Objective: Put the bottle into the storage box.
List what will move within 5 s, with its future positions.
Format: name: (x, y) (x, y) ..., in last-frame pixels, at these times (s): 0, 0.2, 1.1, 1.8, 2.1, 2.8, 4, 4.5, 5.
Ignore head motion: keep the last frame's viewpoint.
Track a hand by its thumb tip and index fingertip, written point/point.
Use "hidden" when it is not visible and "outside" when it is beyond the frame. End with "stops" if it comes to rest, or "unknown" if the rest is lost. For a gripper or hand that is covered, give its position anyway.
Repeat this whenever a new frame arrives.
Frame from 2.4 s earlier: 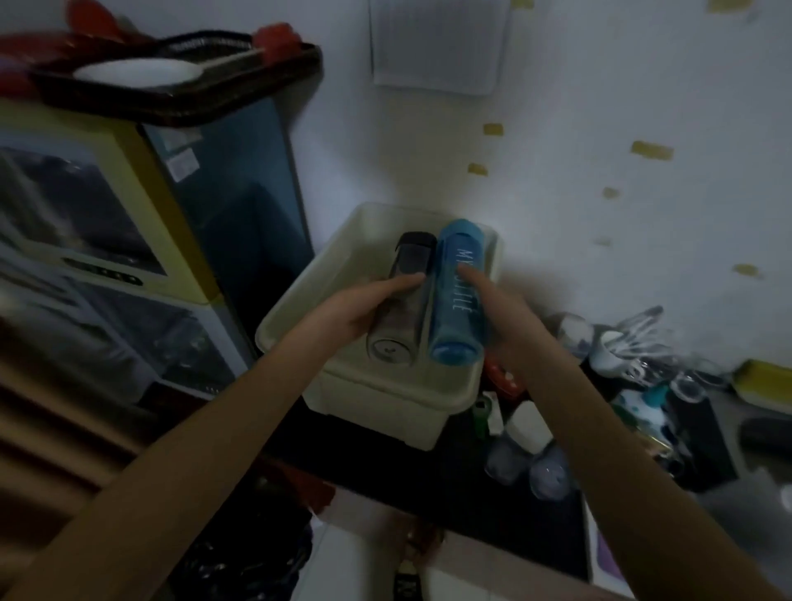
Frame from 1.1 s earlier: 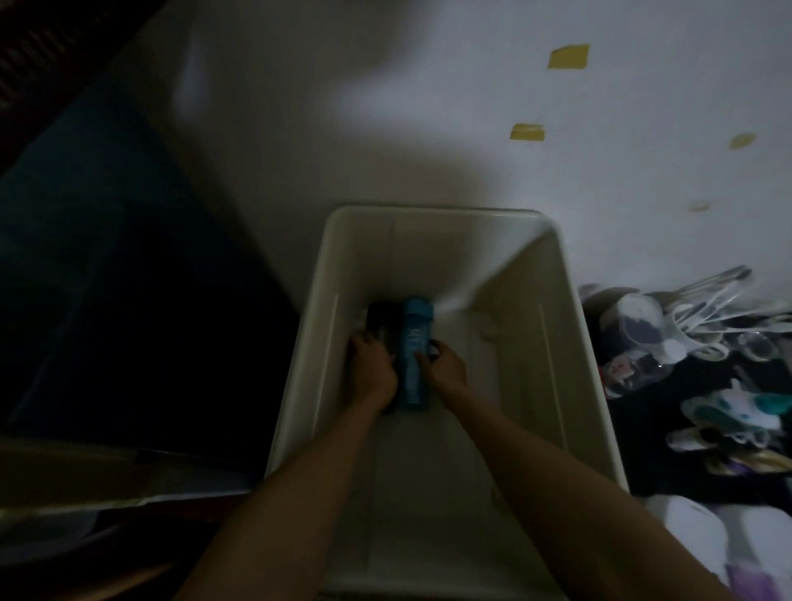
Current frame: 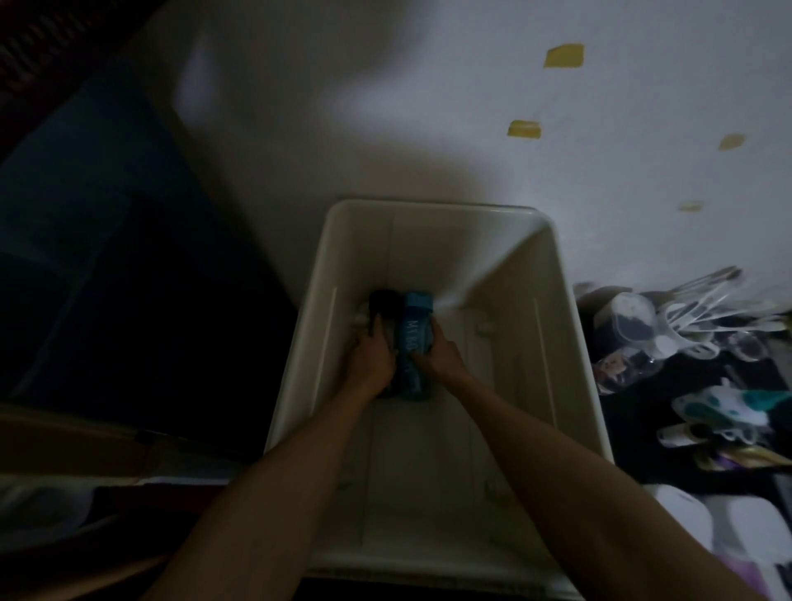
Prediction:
clear bottle with white cap: (681, 518) (681, 518) (663, 531) (748, 398) (509, 297) (446, 326) hidden hidden (435, 346)
clear bottle with white cap: (746, 528) (746, 528) (746, 549) outside (602, 331) (481, 320) hidden hidden (463, 348)
left hand: (401, 336)/(388, 307) (397, 330)/(378, 301) (663, 574)/(666, 498) outside/(777, 308) (533, 238)/(517, 260) (466, 319)/(444, 310) unknown
right hand: (400, 345)/(429, 313) (419, 340)/(451, 310) (748, 587)/(740, 492) outside (659, 228)/(580, 247) (471, 309)/(475, 313) unknown

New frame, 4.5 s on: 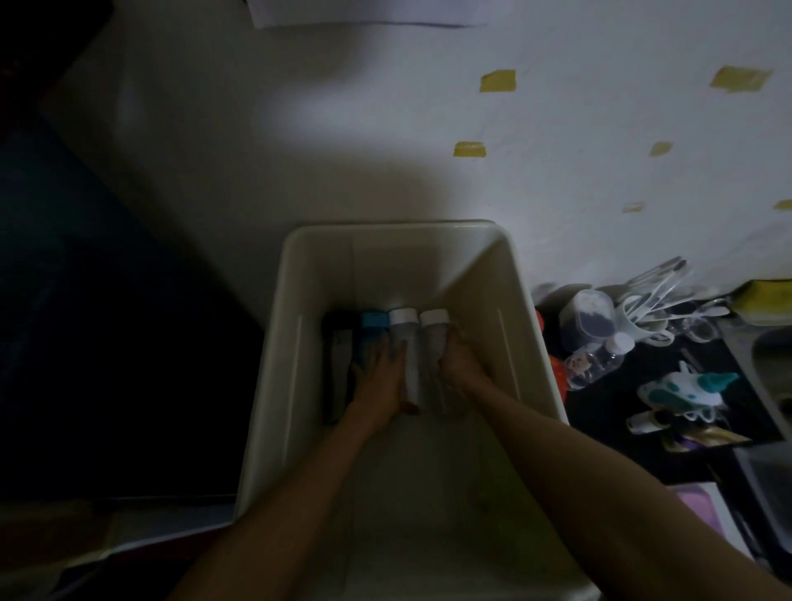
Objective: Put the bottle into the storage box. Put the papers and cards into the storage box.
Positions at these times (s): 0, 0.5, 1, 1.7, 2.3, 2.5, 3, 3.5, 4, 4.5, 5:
clear bottle with white cap: hidden (437, 360) (458, 369) stops
stack of white papers: (718, 514) (718, 514) (718, 514) (718, 514) (718, 514) (718, 514) (706, 545) (702, 549) (679, 547) (682, 542) (647, 544)
stack of pink-purple cards: (698, 508) (698, 508) (698, 508) (698, 508) (698, 508) (698, 508) (687, 533) (700, 525) (688, 526) (712, 517) (682, 532)

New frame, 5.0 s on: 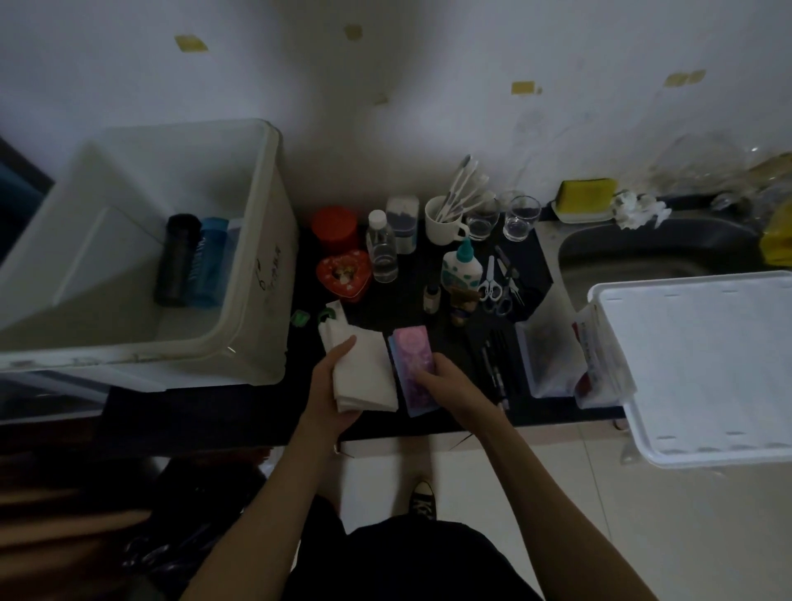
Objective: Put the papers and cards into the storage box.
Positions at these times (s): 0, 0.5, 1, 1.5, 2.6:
stack of white papers: (363, 368) (355, 360) (364, 329) (343, 310) (145, 249)
left hand: (358, 349)/(366, 347) (332, 320)/(366, 331) (356, 289)/(366, 285) (354, 269)/(340, 235) (93, 233)/(105, 239)
right hand: (413, 371)/(416, 362) (426, 399)/(434, 365) (354, 357)/(379, 304) (336, 345)/(353, 269) (146, 237)/(169, 237)

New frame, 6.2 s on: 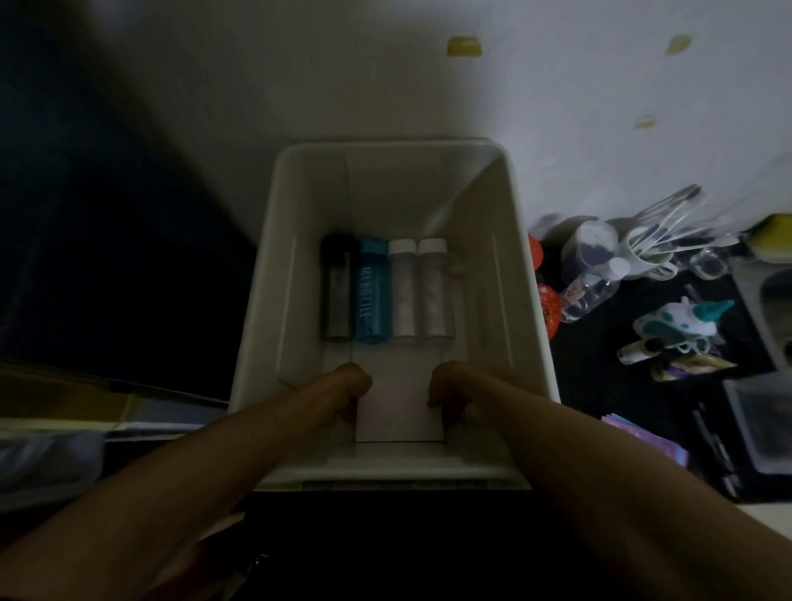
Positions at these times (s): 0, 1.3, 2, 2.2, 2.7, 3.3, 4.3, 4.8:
stack of pink-purple cards: (646, 441) (661, 452) (651, 447) (651, 443) (665, 434) (714, 367) (395, 355) (401, 400)
left hand: (373, 390)/(368, 395) (633, 453)/(648, 408) (621, 445)/(629, 438) (627, 448)/(625, 428) (630, 435)/(638, 422) (669, 395)/(669, 373) (398, 378)/(386, 355) (380, 400)/(379, 377)
right hand: (433, 406)/(440, 407) (670, 466)/(674, 432) (671, 451)/(664, 443) (669, 459)/(670, 435) (687, 430)/(678, 417) (718, 326)/(697, 315) (420, 367)/(421, 336) (426, 401)/(433, 395)

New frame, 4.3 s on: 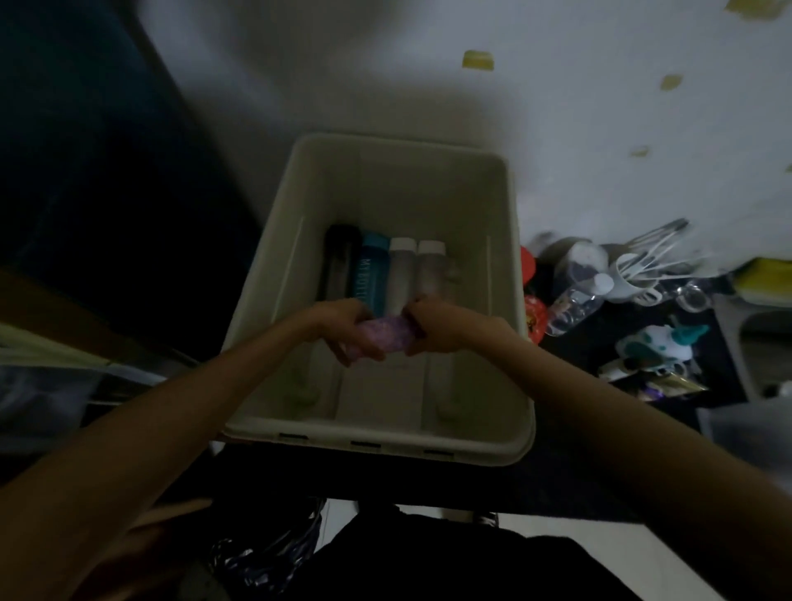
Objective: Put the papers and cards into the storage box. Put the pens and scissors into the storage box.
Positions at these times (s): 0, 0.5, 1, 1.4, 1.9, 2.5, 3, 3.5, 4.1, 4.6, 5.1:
stack of pink-purple cards: (382, 336) (383, 386) (375, 410) stops
bunch of black pens: (681, 464) (681, 464) (681, 464) (681, 464) (681, 464) (681, 464) (681, 464) (668, 449) (668, 453) (659, 434) (641, 444)
left hand: (383, 359)/(374, 339) (364, 385)/(365, 364) (357, 384)/(345, 383) (359, 386)/(347, 387) (377, 315)/(375, 312) (639, 371)/(644, 367) (665, 461)/(658, 453) (648, 451)/(631, 436) (696, 435)/(682, 437) (655, 411)/(662, 418) (627, 379)/(640, 405)
right hand: (405, 352)/(409, 325) (407, 391)/(415, 387) (401, 390)/(417, 392) (404, 394)/(417, 386) (418, 314)/(416, 311) (743, 386)/(743, 383) (688, 480)/(712, 460) (668, 465)/(685, 452) (664, 465)/(661, 456) (665, 445)/(684, 436) (677, 435)/(691, 423)

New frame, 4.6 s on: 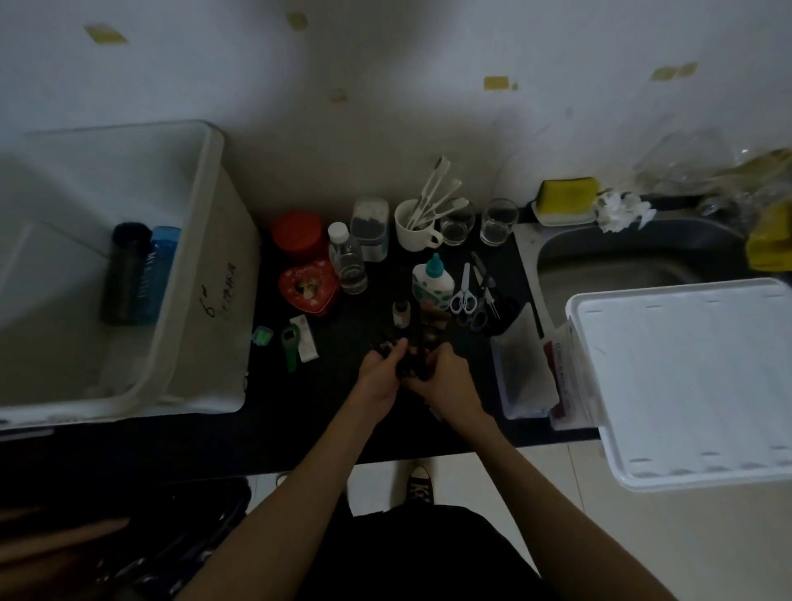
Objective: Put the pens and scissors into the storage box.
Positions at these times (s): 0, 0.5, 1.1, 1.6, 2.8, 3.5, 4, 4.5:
bunch of black pens: (407, 366) (386, 378) (366, 345) (326, 321) (53, 264) (133, 333) (127, 338) (166, 339)
left hand: (406, 345)/(416, 350) (366, 318)/(385, 341) (355, 296)/(363, 314) (330, 282)/(335, 314) (66, 299)/(42, 311) (121, 350)/(129, 346) (122, 353)/(129, 349) (142, 352)/(144, 347)
right hand: (403, 375)/(426, 363) (393, 361)/(411, 348) (426, 338)/(392, 345) (397, 311)/(351, 328) (40, 240)/(61, 249) (131, 351)/(155, 340) (113, 356)/(144, 346) (179, 342)/(200, 335)

